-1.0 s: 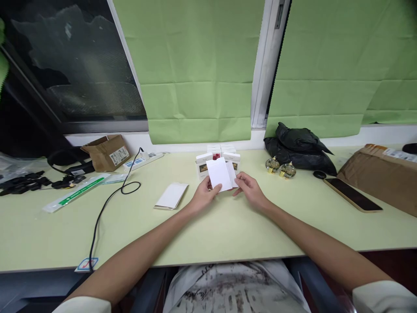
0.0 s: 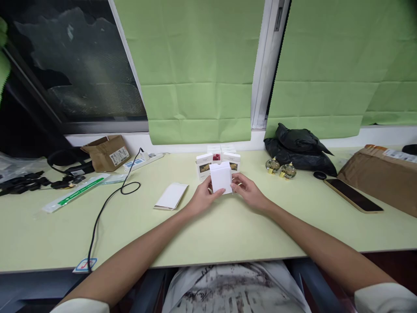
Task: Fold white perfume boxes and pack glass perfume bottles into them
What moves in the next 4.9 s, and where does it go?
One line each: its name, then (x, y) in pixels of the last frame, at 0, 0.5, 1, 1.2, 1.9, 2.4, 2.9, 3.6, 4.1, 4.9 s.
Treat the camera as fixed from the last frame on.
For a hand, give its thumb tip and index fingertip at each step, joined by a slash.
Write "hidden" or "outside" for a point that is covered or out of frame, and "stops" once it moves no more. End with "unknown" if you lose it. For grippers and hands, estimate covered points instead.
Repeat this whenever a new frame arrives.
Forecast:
white folded cardboard insert: (221, 177) (220, 181) (223, 179) (223, 180) (226, 182) (256, 161) (250, 161) (242, 164) (240, 165) (237, 170)
white perfume box with gold picture: (233, 164) (233, 164) (233, 164) (233, 164) (233, 164) (233, 164) (233, 164) (223, 177) (224, 185) (229, 190)
left hand: (224, 189)/(220, 179) (222, 189)/(219, 179) (223, 189)/(219, 181) (221, 186)/(220, 182) (224, 189)/(223, 186) (221, 183)/(221, 180) (221, 185)/(219, 171) (216, 183)/(218, 174) (218, 190)/(224, 184) (217, 192)/(221, 189)
right hand: (232, 185)/(228, 179) (231, 189)/(227, 181) (231, 187)/(229, 182) (231, 187)/(230, 178) (231, 185)/(233, 181) (260, 163)/(262, 166) (251, 165)/(255, 164) (244, 168)/(248, 166) (246, 170)/(248, 161) (243, 177)/(247, 171)

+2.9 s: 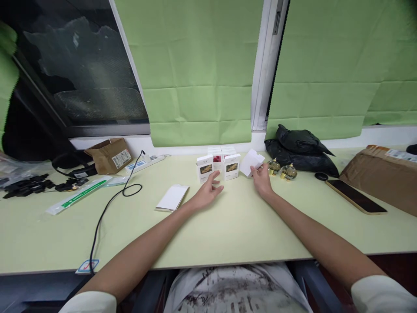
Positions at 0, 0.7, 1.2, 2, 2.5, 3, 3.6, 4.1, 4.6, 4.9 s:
white folded cardboard insert: (251, 163) (243, 165) (241, 166) (238, 171) (237, 175) (231, 182) (229, 185) (227, 186) stops
white perfume box with gold picture: (231, 167) (223, 178) (226, 186) (229, 191) (229, 188) (229, 190) (228, 192) stops
left hand: (223, 186)/(220, 172) (217, 185)/(219, 176) (219, 191)/(225, 185) (218, 194)/(222, 191) (218, 191)/(219, 187) stops
right hand: (252, 167)/(256, 166) (245, 169)/(249, 167) (247, 171)/(248, 162) (244, 179)/(248, 173) (240, 182)/(245, 174) (237, 185)/(235, 180) (235, 188)/(232, 181) (237, 190)/(231, 181) (240, 188)/(236, 191) (240, 188)/(235, 191)

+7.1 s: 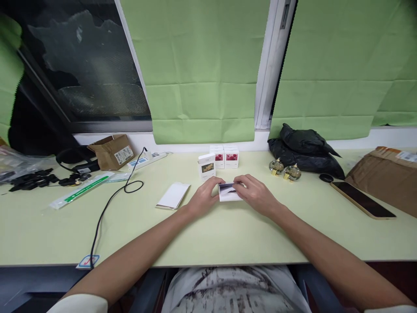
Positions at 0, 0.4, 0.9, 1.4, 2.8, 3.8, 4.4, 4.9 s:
right hand: (240, 188)/(235, 191) (237, 189)/(233, 189) (235, 192)/(233, 195) stops

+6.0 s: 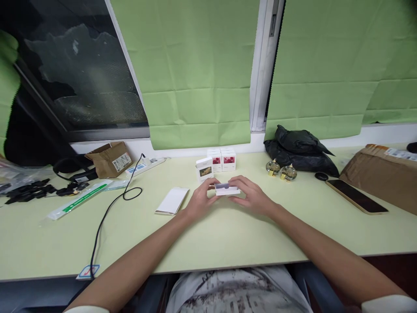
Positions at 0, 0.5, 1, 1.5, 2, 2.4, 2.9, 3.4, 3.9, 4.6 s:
white perfume box with gold picture: (227, 191) (229, 186) (242, 169) stops
white perfume box with gold picture: (205, 170) (205, 170) (205, 170) (210, 172) (214, 175) stops
white folded cardboard insert: (172, 201) (172, 201) (172, 201) (172, 201) (172, 201) (188, 203) (220, 211) (221, 201) (225, 197) (222, 196)
left hand: (221, 194)/(219, 184) (222, 190)/(214, 175) (206, 177)/(191, 168) (204, 179)/(202, 173) (203, 186)/(201, 176) (196, 191)/(186, 191) (227, 195)/(223, 192) (218, 185)/(216, 188) (214, 180)/(223, 182) (214, 181)/(221, 183)
right hand: (231, 199)/(227, 187) (232, 191)/(232, 181) (247, 176)/(249, 165) (244, 177)/(244, 170) (242, 181)/(243, 182) (236, 187)/(237, 190) (235, 183)/(236, 194) (232, 194)/(228, 192) (235, 187)/(236, 179) (232, 200)/(228, 192)

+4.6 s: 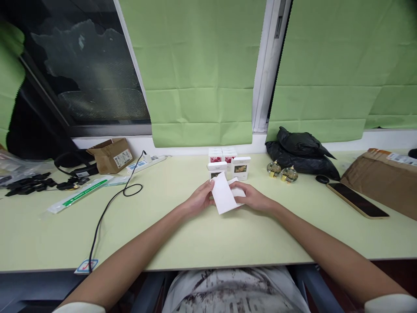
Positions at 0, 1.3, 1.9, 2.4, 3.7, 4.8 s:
white perfume box with gold picture: (217, 170) (217, 170) (217, 170) (217, 170) (217, 170) (223, 184)
white folded cardboard insert: (225, 193) (225, 183) (225, 184) (224, 181) (238, 174) (235, 175)
left hand: (215, 180)/(221, 183) (226, 196)/(222, 185) (223, 196)/(220, 183) (221, 192)/(218, 183) (212, 180)/(205, 164) (211, 185)/(217, 177)
right hand: (232, 200)/(228, 192) (234, 187)/(234, 188) (233, 190)/(232, 185) (240, 182)/(231, 179) (244, 176)/(247, 170) (244, 177)/(249, 173)

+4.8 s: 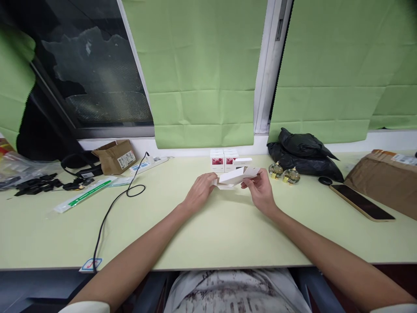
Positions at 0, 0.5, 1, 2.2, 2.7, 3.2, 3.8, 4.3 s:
white perfume box with gold picture: (225, 185) (226, 185) (226, 187) (229, 190) (229, 190) (230, 193) stops
white folded cardboard insert: (237, 176) (234, 181) (233, 182) (228, 186) (227, 186) (227, 187) stops
left hand: (213, 186)/(219, 178) (214, 187)/(216, 180) (214, 187)/(217, 180) (218, 191)/(220, 183) (217, 190)/(219, 182) (217, 191)/(221, 184) stops
right hand: (246, 178)/(251, 175) (242, 184)/(244, 181) (240, 185)/(241, 183) (239, 190)/(234, 188) (243, 189)/(236, 190) (239, 190)/(235, 191) (238, 192)/(231, 193) (240, 191)/(236, 194)

